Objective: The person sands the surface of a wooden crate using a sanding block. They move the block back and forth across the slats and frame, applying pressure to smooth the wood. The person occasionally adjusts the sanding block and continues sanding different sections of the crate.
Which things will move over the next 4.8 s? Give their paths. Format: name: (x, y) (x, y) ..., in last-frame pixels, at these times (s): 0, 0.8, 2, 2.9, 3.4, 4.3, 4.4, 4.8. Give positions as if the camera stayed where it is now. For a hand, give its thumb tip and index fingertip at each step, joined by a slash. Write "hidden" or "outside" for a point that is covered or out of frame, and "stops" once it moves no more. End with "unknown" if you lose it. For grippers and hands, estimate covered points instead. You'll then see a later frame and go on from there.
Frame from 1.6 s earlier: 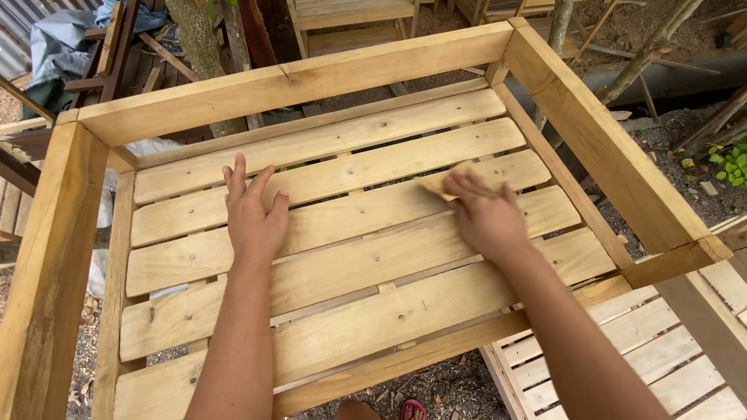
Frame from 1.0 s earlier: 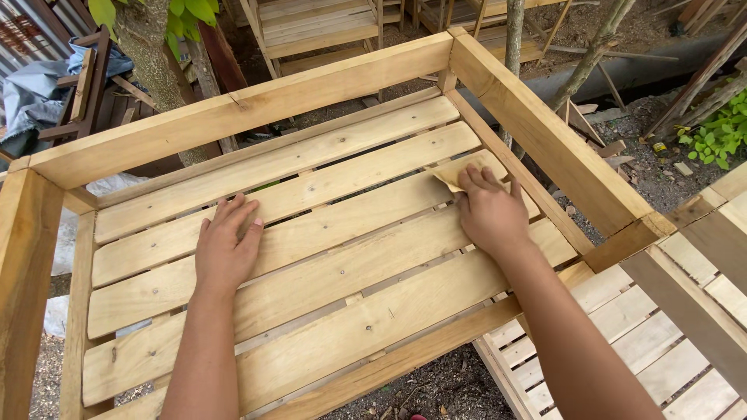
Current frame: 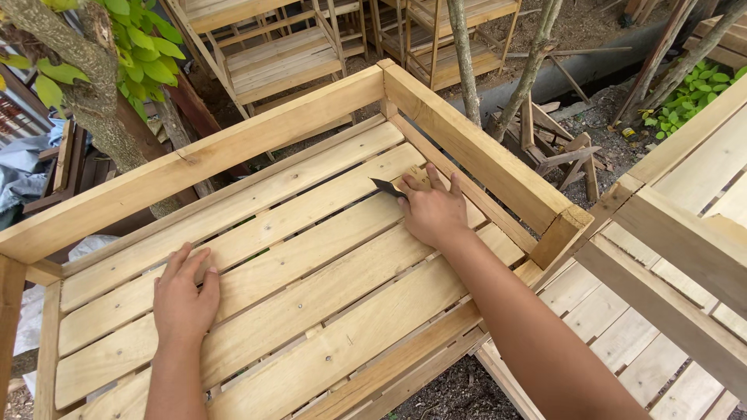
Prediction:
tan and black sandpaper sheet: (403, 183) (389, 182) (313, 230) (247, 262) (235, 267) (283, 246) (323, 215) (303, 256)
left hand: (213, 268)/(208, 249) (245, 241)/(213, 221) (163, 251)/(169, 236) (145, 256)/(149, 246) (158, 247)/(169, 240) (184, 241)/(190, 233) (194, 241)/(197, 234) (203, 246)/(206, 235)
right hand: (407, 210)/(406, 191) (390, 209)/(388, 190) (321, 252)/(308, 228) (259, 276)/(239, 254) (245, 283)/(224, 260) (300, 266)/(277, 247) (330, 238)/(315, 217) (314, 279)/(293, 255)

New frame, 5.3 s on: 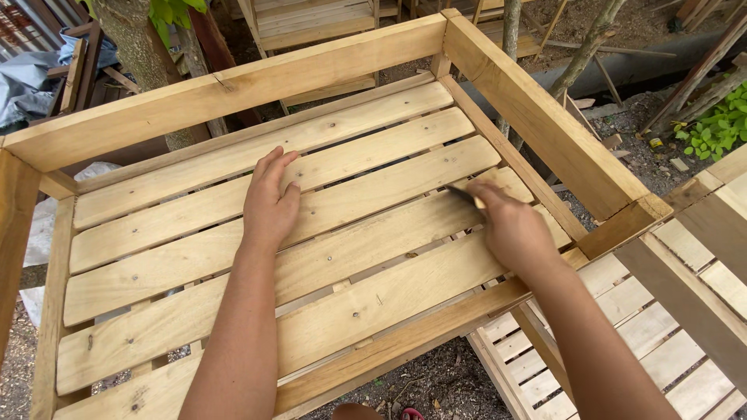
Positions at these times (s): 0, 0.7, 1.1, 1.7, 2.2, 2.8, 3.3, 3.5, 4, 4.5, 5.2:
tan and black sandpaper sheet: (470, 196) (381, 245) (429, 206) (443, 236) (516, 165) (418, 235) (466, 196) (462, 194) (406, 222) (446, 212) (472, 232)
left hand: (296, 186)/(297, 154) (315, 186)/(308, 152) (323, 186)/(322, 162) (328, 186)/(328, 164) (327, 186)/(328, 165) (329, 187)/(332, 167) (332, 185)/(335, 166) stops
right hand: (479, 220)/(457, 191) (400, 262)/(392, 229) (434, 231)/(431, 202) (455, 247)/(441, 215) (491, 192)/(498, 169) (454, 249)/(436, 216) (467, 212)/(458, 186) (461, 214)/(458, 188) (436, 231)/(428, 203) (463, 234)/(447, 207) (483, 247)/(468, 211)

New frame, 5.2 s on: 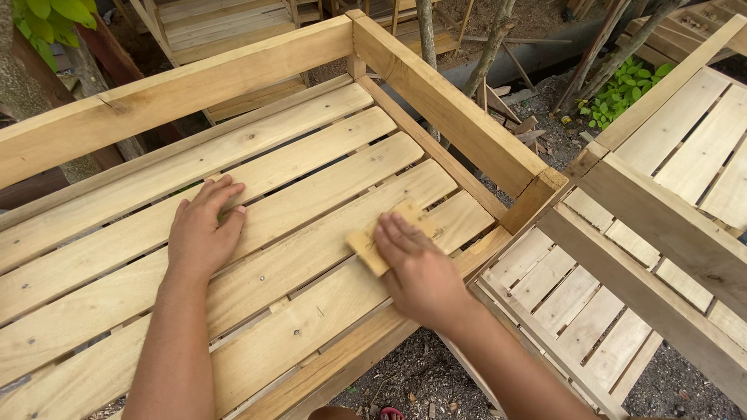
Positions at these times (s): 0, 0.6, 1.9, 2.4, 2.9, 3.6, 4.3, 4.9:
tan and black sandpaper sheet: (381, 238) (428, 236) (442, 256) (422, 246) (357, 259) (310, 312) (100, 412) (312, 314)
left hand: (242, 207)/(244, 186) (239, 209)/(241, 189) (232, 211)/(234, 191) (253, 210)/(255, 186) (324, 222)/(332, 196) outside (127, 395)/(125, 373) (313, 336)/(318, 303)
right hand: (393, 252)/(375, 218) (428, 253)/(427, 233) (445, 283)/(436, 260) (425, 269)/(422, 241) (372, 299)/(361, 267) (289, 355)/(296, 311) (275, 311)/(274, 298) (335, 249)/(325, 241)

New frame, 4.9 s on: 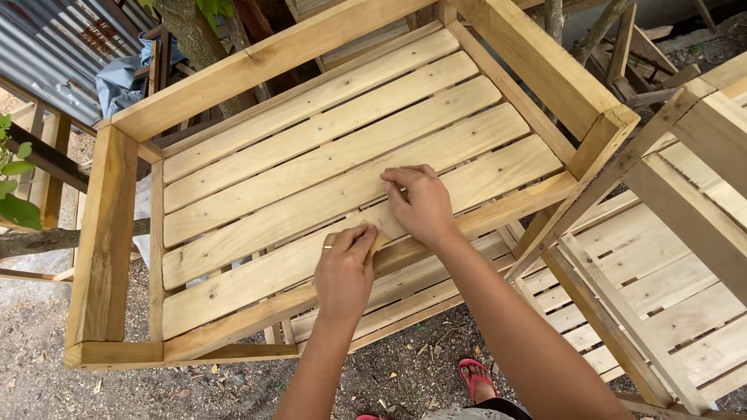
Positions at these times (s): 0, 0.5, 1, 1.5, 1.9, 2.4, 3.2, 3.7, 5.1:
tan and black sandpaper sheet: (366, 233) (374, 236) (369, 242) (368, 249) (371, 241) (375, 233) (374, 236) (371, 250) (275, 259)
left hand: (366, 250)/(372, 225) (374, 253)/(377, 224) (373, 256)/(376, 233) (368, 265)/(376, 234) (374, 257)/(381, 232) (373, 253)/(380, 229) (370, 255)/(375, 231) (367, 264)/(376, 235) (282, 261)/(275, 251)

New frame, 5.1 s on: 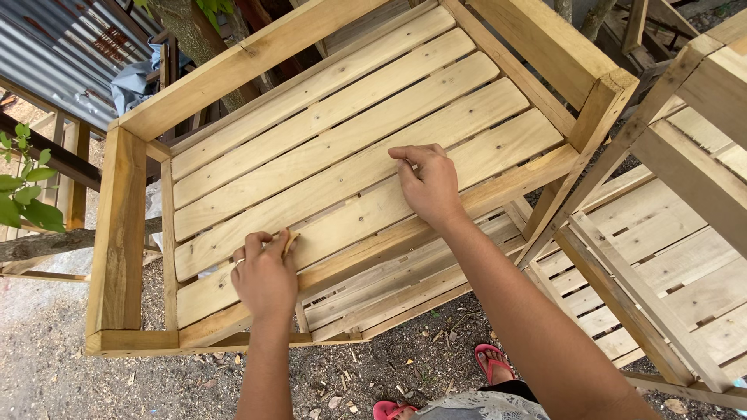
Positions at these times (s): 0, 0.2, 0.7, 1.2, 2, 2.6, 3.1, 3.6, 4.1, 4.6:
tan and black sandpaper sheet: (285, 244) (291, 247) (205, 286) (362, 246) (374, 232) (391, 217) (228, 297) (413, 234) (416, 234) (338, 268)
left hand: (291, 246)/(285, 236) (301, 247)/(290, 241) (224, 284)/(215, 269) (366, 271)/(368, 235) (379, 249)/(382, 223) (403, 229)/(397, 204) (250, 294)/(242, 278) (407, 248)/(419, 221) (408, 244)/(428, 219) (339, 287)/(341, 257)
right hand: (401, 164)/(391, 153) (399, 163)/(388, 153) (398, 157)/(385, 149) (410, 145)/(397, 137) (445, 169)/(431, 156) (419, 191)/(404, 182) (408, 175)/(394, 168) (472, 174)/(458, 164) (491, 188)/(477, 178) (488, 187)/(474, 176)

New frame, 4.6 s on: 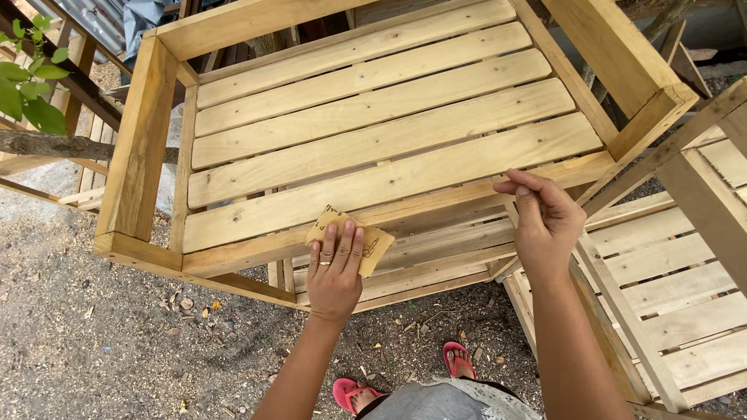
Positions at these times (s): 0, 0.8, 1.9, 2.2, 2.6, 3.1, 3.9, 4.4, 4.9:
tan and black sandpaper sheet: (351, 238) (354, 200) (436, 159) (436, 178) (439, 177) (451, 162) (476, 163) (431, 176) (444, 161)
left hand: (347, 257)/(358, 227) (338, 199)/(352, 194) (365, 187)/(355, 166) (363, 186)/(353, 164) (363, 187)/(355, 165) (363, 186)/(355, 165) (290, 185)/(283, 167) (281, 176)/(284, 165) (282, 178)/(288, 171)
right hand: (522, 187)/(511, 174) (479, 196)/(481, 167) (398, 176)/(398, 159) (398, 194)/(397, 176) (402, 192)/(400, 176) (407, 187)/(402, 170) (424, 167)/(424, 157) (366, 176)/(366, 161) (402, 180)/(419, 142)

